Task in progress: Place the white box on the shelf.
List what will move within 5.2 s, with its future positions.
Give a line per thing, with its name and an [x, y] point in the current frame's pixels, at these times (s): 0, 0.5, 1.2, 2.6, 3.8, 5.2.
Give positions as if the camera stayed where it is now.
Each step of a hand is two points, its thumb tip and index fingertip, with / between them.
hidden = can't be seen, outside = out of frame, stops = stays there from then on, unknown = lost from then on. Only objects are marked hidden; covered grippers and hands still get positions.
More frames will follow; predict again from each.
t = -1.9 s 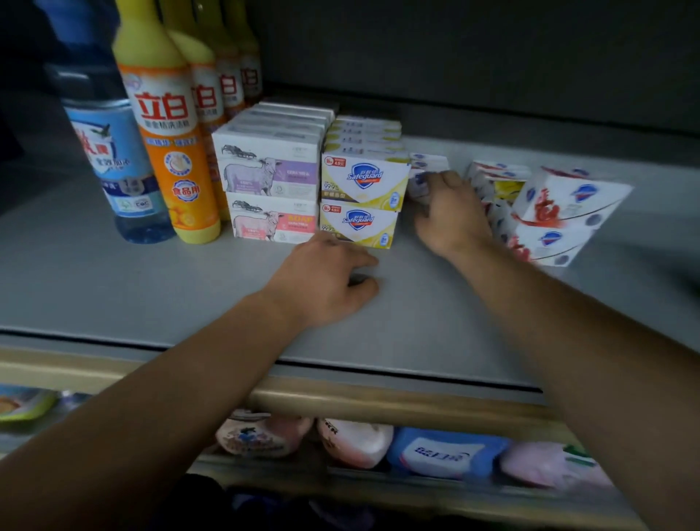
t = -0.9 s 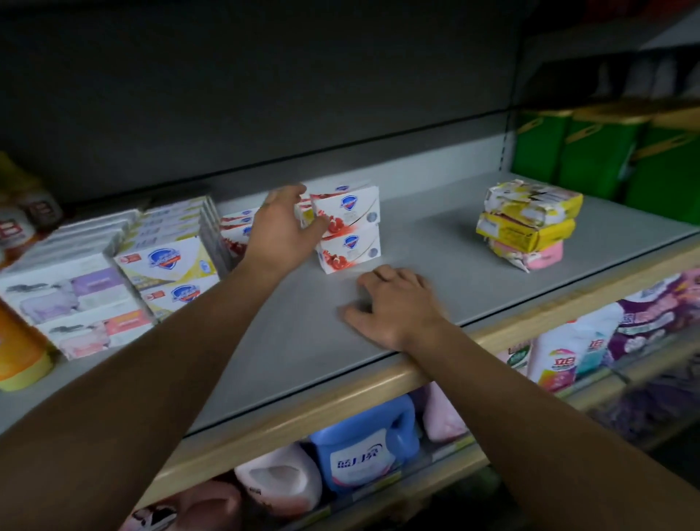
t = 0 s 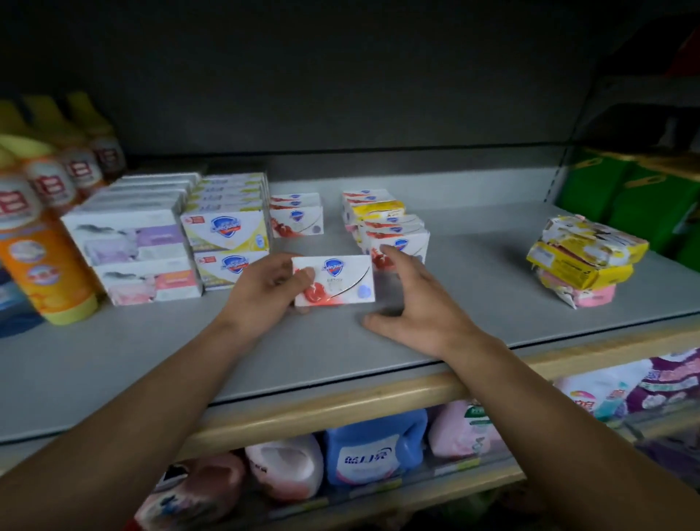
white and red Safeguard soap box: [332, 280] [326, 273] [335, 270] [302, 237] [297, 229] [297, 229]
white and red Safeguard soap box: [399, 250] [399, 250] [399, 250] [399, 250] [399, 250] [337, 276]
left hand: [310, 273]/[308, 276] [284, 241]/[287, 297] [302, 274]/[303, 244] [261, 322]/[250, 306] [269, 316]/[262, 292] [314, 274]/[315, 257]
right hand: [364, 318]/[377, 250] [359, 250]/[344, 287] [352, 285]/[360, 253] [309, 233]/[297, 212] [396, 296]/[409, 275] [378, 296]/[393, 252]

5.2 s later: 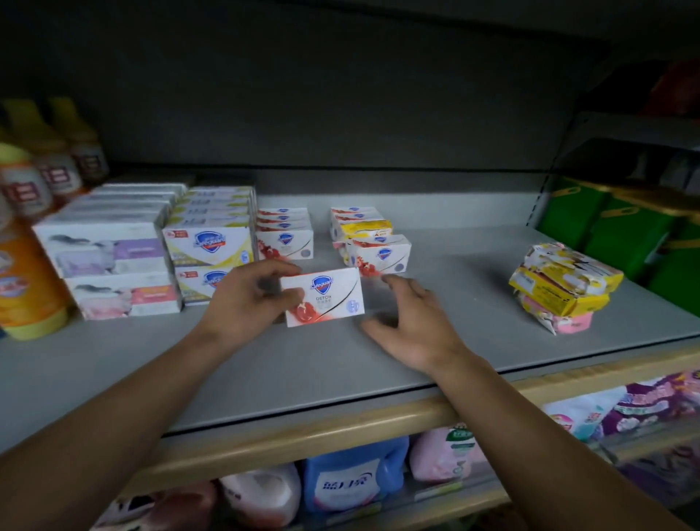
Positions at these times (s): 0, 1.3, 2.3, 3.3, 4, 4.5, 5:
white and red Safeguard soap box: [323, 297] [296, 280] [310, 292] [291, 260] [290, 255] stops
left hand: [299, 293]/[301, 276] [265, 252]/[283, 269] [275, 283]/[282, 275] [243, 333]/[249, 313] [236, 329]/[246, 315] [247, 338]/[253, 320] [291, 316]/[295, 294]
right hand: [363, 317]/[380, 272] [318, 277]/[318, 258] [332, 284]/[327, 263] [291, 274]/[290, 236] [278, 264]/[288, 232] [382, 258]/[407, 220] [385, 257]/[399, 236]

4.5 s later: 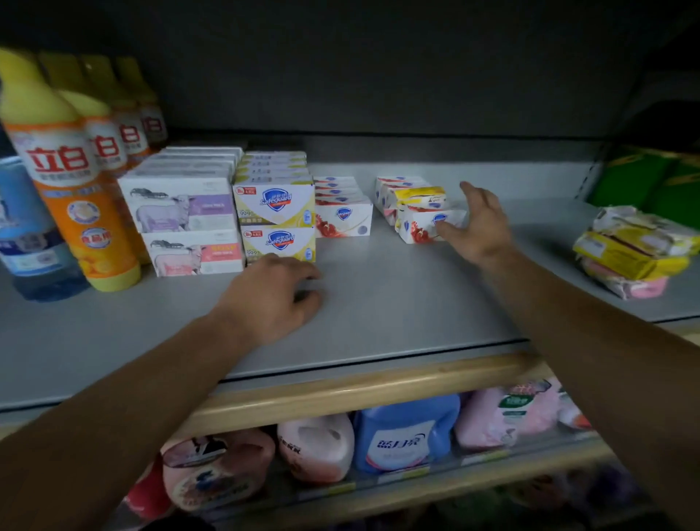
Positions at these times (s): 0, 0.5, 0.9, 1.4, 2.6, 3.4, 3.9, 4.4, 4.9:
white and red Safeguard soap box: [429, 226] [436, 225] [393, 248] [394, 247] [395, 258] [399, 272] [365, 245] [341, 227] [344, 227]
left hand: [316, 293]/[316, 279] [358, 273]/[357, 253] [370, 247]/[368, 228] [363, 209]/[368, 248] [373, 261]/[381, 241] [367, 266]/[361, 262] [327, 304]/[325, 278] stops
right hand: [437, 223]/[463, 184] [440, 222]/[454, 201] [402, 243]/[409, 221] [426, 240]/[413, 255] [403, 279]/[415, 241] [411, 268]/[419, 228] [375, 251]/[364, 217] [351, 232]/[340, 203] [341, 235]/[353, 197]

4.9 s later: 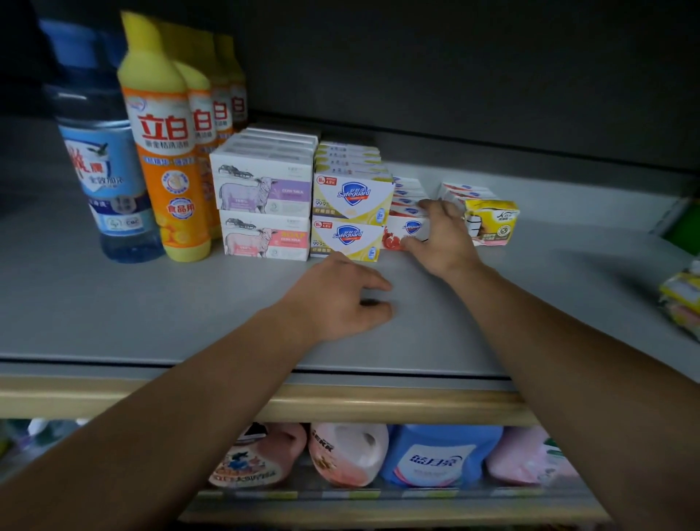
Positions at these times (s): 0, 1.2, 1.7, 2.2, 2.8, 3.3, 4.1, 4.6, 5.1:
crumpled yellow soap pack: [490, 222] [490, 222] [495, 225] [526, 240] [501, 285] [495, 266] [644, 323] [682, 330] [682, 326]
left hand: [388, 306]/[390, 281] [475, 237]/[468, 212] [490, 233]/[479, 204] [513, 229]/[501, 224] [490, 262]/[489, 275] [476, 243]/[478, 268] [521, 322]/[504, 280] [508, 329]/[495, 296] [488, 315]/[474, 282]
right hand: [404, 239]/[421, 201] [507, 295]/[511, 288] [508, 295]/[513, 287] [507, 297]/[513, 288] [517, 269]/[502, 266] [538, 264]/[514, 261] [661, 315]/[680, 320] [649, 356]/[665, 317] [572, 301]/[589, 264]

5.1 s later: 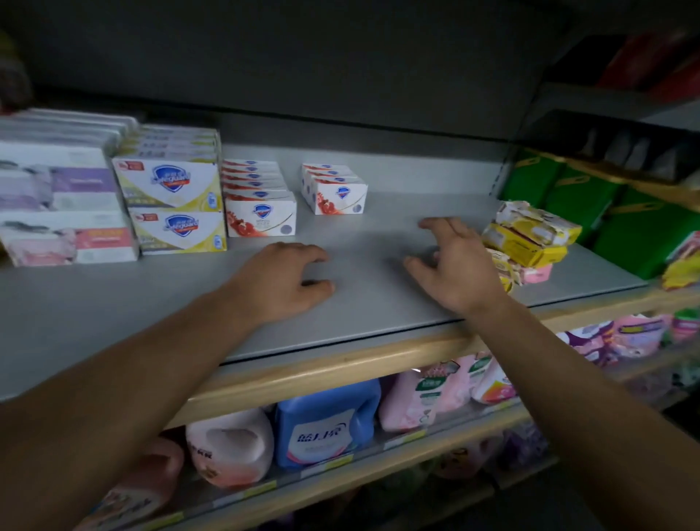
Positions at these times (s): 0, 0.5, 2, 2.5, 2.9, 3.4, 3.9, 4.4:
white and red Safeguard soap box: [340, 197] [338, 197] [323, 238] [320, 238] [330, 234] [324, 233] [317, 258] [285, 242]
left hand: [335, 285]/[326, 257] [333, 280]/[318, 254] [292, 195]/[295, 243] [301, 213]/[306, 221] [305, 232]/[305, 200] [296, 218]/[302, 223] [323, 258]/[325, 224] [290, 241]/[298, 210]
right hand: [408, 260]/[421, 226] [333, 200]/[351, 166] [361, 217]/[343, 244] [350, 245]/[351, 217] [347, 254]/[356, 222] [350, 248]/[354, 212] [331, 256]/[333, 226] [352, 267]/[357, 251]

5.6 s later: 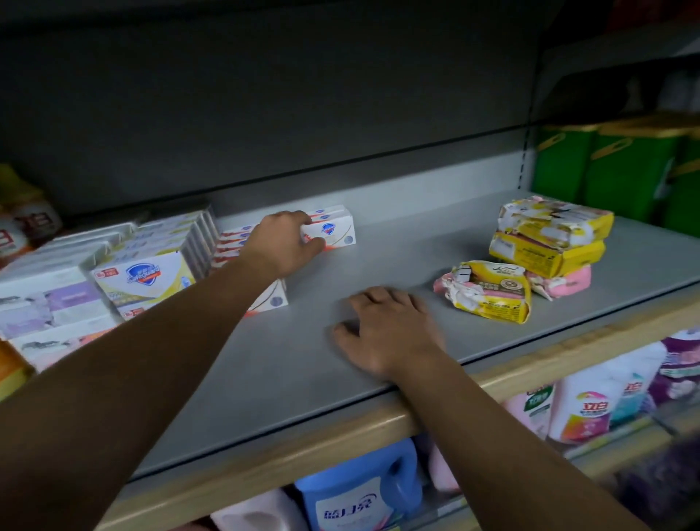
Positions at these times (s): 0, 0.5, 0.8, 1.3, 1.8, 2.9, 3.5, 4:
white and red Safeguard soap box: [329, 232] [330, 236] [335, 221] [240, 323] [246, 327] [240, 319] [263, 335] [265, 278]
left hand: [321, 240]/[308, 221] [324, 239]/[311, 215] [326, 218]/[317, 196] [222, 319]/[228, 308] [189, 310]/[216, 319] [191, 325]/[205, 302] [234, 343]/[231, 317] [207, 374]/[210, 342]
right hand: [339, 321]/[352, 299] [333, 323]/[348, 301] [333, 325]/[347, 300] [257, 352]/[252, 274] [268, 309]/[276, 321] [273, 340]/[258, 303] [281, 325]/[277, 290] [270, 285]/[259, 246]

